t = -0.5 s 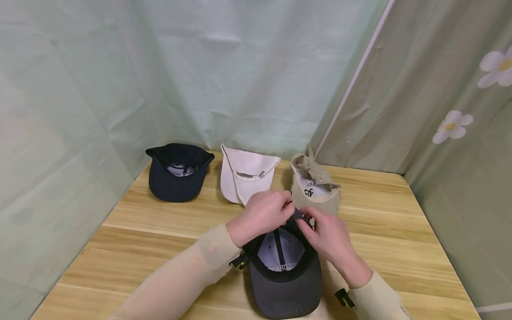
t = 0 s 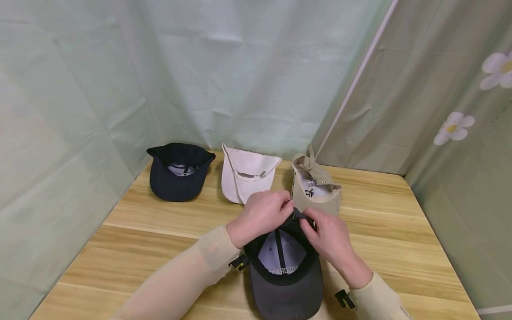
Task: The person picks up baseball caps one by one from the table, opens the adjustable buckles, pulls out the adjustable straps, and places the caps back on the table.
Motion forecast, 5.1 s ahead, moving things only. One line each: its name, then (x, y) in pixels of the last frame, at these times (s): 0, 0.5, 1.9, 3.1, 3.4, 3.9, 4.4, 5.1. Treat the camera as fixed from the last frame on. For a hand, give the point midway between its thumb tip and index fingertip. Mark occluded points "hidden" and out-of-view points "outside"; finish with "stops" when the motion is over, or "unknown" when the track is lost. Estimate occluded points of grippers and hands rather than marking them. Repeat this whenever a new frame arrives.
left hand: (277, 206) (277, 207) (270, 205) (278, 219) (276, 217) (271, 215) (269, 217) (269, 219)

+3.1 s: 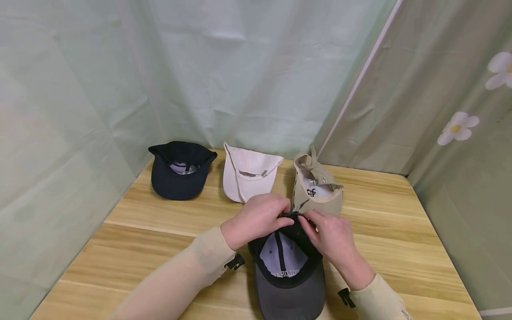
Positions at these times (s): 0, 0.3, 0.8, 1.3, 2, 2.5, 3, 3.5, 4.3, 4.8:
left hand: (280, 219) (278, 217) (272, 214) (271, 217) (271, 218) (267, 229) (262, 235) (259, 230) (243, 248) (241, 265)
right hand: (295, 222) (297, 222) (301, 221) (303, 224) (302, 225) (301, 224) (307, 228) (309, 233) (314, 264) (310, 271)

